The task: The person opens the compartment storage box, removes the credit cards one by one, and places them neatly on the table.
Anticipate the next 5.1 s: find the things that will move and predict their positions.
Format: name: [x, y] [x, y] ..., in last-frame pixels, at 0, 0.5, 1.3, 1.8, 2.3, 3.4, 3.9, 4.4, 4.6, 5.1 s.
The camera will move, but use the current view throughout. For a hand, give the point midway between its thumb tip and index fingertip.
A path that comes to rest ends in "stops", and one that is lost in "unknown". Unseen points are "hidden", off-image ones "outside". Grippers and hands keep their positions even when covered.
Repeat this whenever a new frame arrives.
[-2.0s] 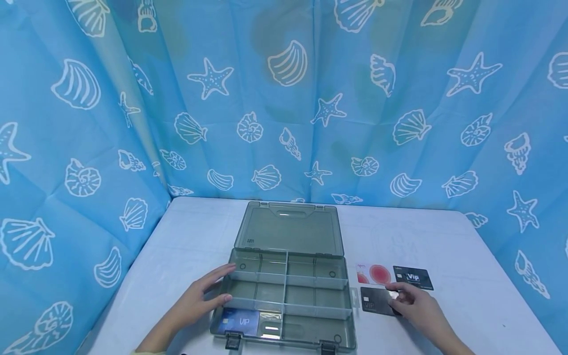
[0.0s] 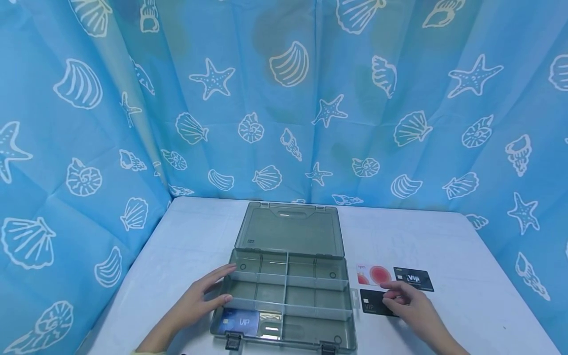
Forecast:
right hand: [383, 287] [369, 289] [341, 292] [324, 293] [303, 295] [267, 304] [259, 309] stops

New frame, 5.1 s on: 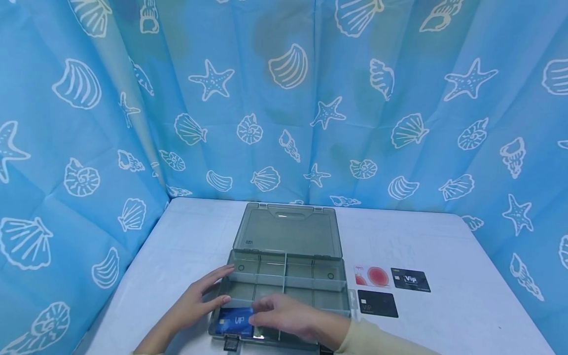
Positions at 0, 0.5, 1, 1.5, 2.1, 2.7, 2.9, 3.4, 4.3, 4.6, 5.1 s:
blue VIP credit card: [235, 320] [233, 319] [229, 317] [229, 317] [230, 318] [235, 318] [239, 318] [250, 318] [280, 309] [294, 308] [322, 305]
right hand: [257, 307] [254, 302] [246, 299] [240, 307] [242, 308] [250, 308] [256, 309] [268, 308] [294, 297] [309, 295] [335, 292]

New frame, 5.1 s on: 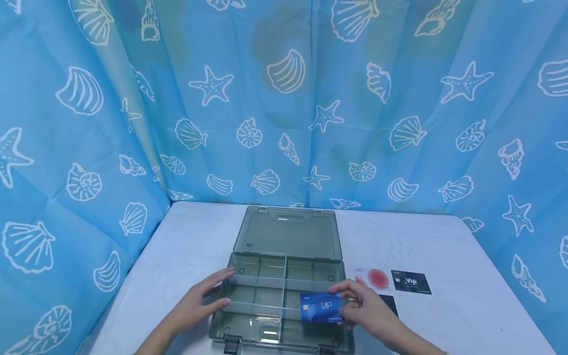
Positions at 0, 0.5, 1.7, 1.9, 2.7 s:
blue VIP credit card: [321, 307] [347, 304] [411, 305] [416, 306] hidden
right hand: [335, 294] [360, 291] [421, 295] [425, 297] unknown

